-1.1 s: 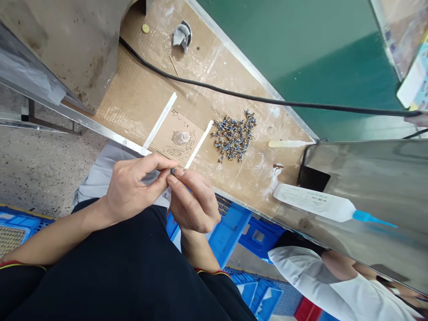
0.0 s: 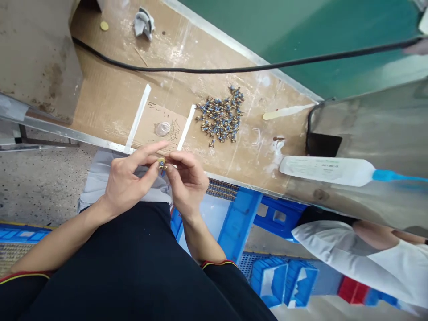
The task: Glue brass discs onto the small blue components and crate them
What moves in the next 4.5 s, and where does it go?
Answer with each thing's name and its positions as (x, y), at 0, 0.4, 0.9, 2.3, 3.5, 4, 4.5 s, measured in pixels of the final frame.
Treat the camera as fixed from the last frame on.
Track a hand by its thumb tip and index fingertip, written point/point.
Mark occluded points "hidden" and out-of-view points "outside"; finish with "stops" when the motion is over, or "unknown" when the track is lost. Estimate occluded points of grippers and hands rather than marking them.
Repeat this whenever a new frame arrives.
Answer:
blue component with brass disc attached: (163, 166) (205, 183) (205, 193) hidden hidden hidden hidden
small blue component: hidden hidden hidden hidden (208, 153) (205, 142) (174, 129)
left hand: (158, 164)/(167, 143) (190, 184)/(191, 160) (196, 183)/(194, 159) (96, 158)/(96, 145) unknown
right hand: (165, 166)/(168, 158) (208, 186)/(209, 181) (204, 192)/(204, 190) (210, 141)/(212, 147) (209, 154)/(208, 149) (207, 146)/(204, 142) (180, 130)/(176, 127)

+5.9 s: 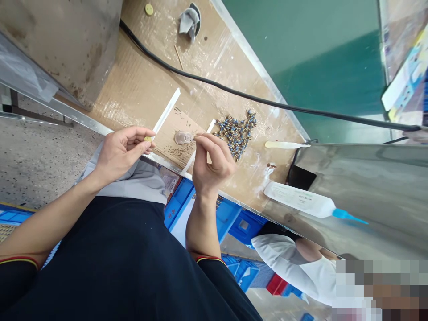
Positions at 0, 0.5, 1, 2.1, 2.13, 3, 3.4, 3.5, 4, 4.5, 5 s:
small blue component: (193, 139) (192, 140) (195, 138) (178, 160) (177, 160) (175, 161) (178, 161) (178, 161) (179, 163) (180, 172) (188, 180)
brass disc: (148, 139) (149, 139) (149, 138) (169, 156) (169, 156) (170, 158) (174, 159) (174, 159) (177, 162) (179, 168) (188, 176)
left hand: (155, 143)/(156, 136) (156, 143)/(157, 136) (155, 143)/(157, 135) (179, 164)/(173, 154) (180, 164)/(172, 154) (179, 164)/(174, 155) (173, 164)/(182, 156) (173, 164)/(181, 157) (175, 165)/(189, 159) (174, 166)/(186, 163) (184, 172)/(196, 172)
right hand: (202, 141)/(192, 139) (202, 141)/(193, 140) (204, 142)/(193, 138) (185, 164)/(184, 162) (184, 164)/(184, 162) (182, 165)/(179, 162) (184, 164)/(184, 162) (183, 165)/(183, 163) (178, 173)/(182, 172) (191, 172)/(195, 167) (195, 174)/(194, 175)

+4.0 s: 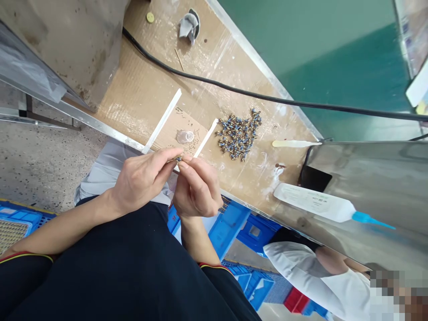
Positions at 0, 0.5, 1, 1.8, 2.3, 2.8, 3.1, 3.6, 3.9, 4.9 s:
small blue component: (179, 160) (181, 168) (189, 176) (225, 201) (194, 199) (199, 202) hidden hidden hidden hidden
brass disc: (177, 159) (179, 164) (188, 172) hidden hidden hidden hidden hidden hidden hidden
left hand: (175, 161)/(189, 156) (174, 163)/(186, 160) (184, 169)/(197, 168) (214, 201)/(216, 171) (204, 192)/(202, 166) (197, 190)/(195, 164) (192, 187)/(194, 165) (132, 158)/(128, 139) unknown
right hand: (179, 170)/(181, 167) (191, 169)/(194, 162) (196, 171)/(195, 171) (226, 205)/(226, 201) (199, 193)/(197, 195) (208, 196)/(202, 200) (247, 194)/(240, 192) (228, 141)/(219, 138) (219, 149)/(214, 147) (223, 154)/(222, 151)

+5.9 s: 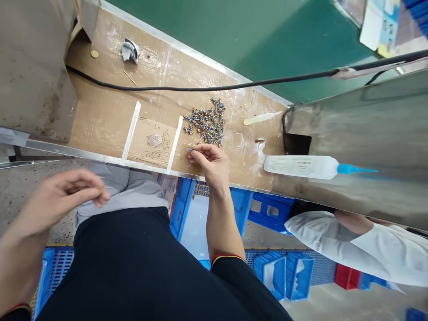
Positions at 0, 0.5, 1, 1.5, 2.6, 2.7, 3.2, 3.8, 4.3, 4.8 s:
small blue component: (191, 151) (187, 153) (182, 151) (167, 145) (158, 143) (158, 143) (160, 143) stops
brass disc: hidden hidden (140, 162) (136, 159) stops
right hand: (190, 153)/(194, 149) (188, 152)/(189, 150) (185, 151)/(181, 151) (171, 144)/(166, 140) (165, 142)/(158, 143) (165, 142)/(158, 143) (166, 142)/(160, 141) (166, 142)/(160, 142) (166, 143)/(159, 143) (170, 144)/(163, 143)

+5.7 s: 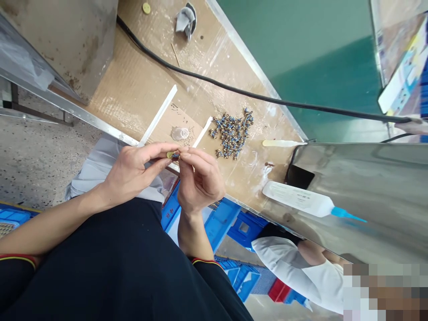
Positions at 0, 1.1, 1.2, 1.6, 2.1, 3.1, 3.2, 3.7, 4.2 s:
small blue component: (176, 155) (175, 163) (175, 164) (179, 169) (181, 176) (180, 176) (189, 183) (195, 199) (191, 197)
brass disc: (170, 154) (173, 161) (173, 162) (177, 166) (178, 167) hidden hidden hidden hidden
left hand: (174, 160)/(183, 148) (172, 164)/(184, 151) (170, 165)/(185, 152) (175, 169)/(189, 161) (172, 169)/(197, 154) (181, 175)/(188, 154) (187, 183)/(189, 158) (201, 189)/(195, 159) (193, 186)/(188, 158)
right hand: (183, 159)/(180, 155) (181, 167)/(178, 165) (181, 168)/(178, 166) (183, 178)/(185, 176) (186, 171)/(191, 167) (182, 179)/(187, 177) (193, 185)/(195, 182) (199, 193)/(197, 195) (194, 191)/(192, 194)

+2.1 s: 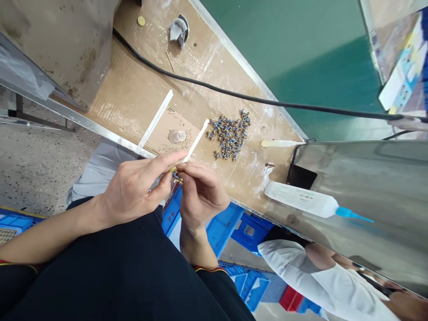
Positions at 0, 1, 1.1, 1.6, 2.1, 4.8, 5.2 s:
small blue component: (177, 177) (178, 178) (188, 185) (197, 201) (192, 200) hidden hidden
small blue component: hidden hidden hidden hidden hidden (204, 154) (194, 138)
left hand: (169, 171)/(191, 156) (179, 178)/(185, 157) (185, 186)/(187, 160) (199, 190)/(193, 161) (191, 188)/(186, 161) unknown
right hand: (182, 173)/(187, 169) (180, 181)/(184, 179) (192, 187)/(193, 184) (201, 196)/(198, 198) (195, 194)/(193, 197) (207, 157)/(205, 154) (199, 140)/(196, 137)

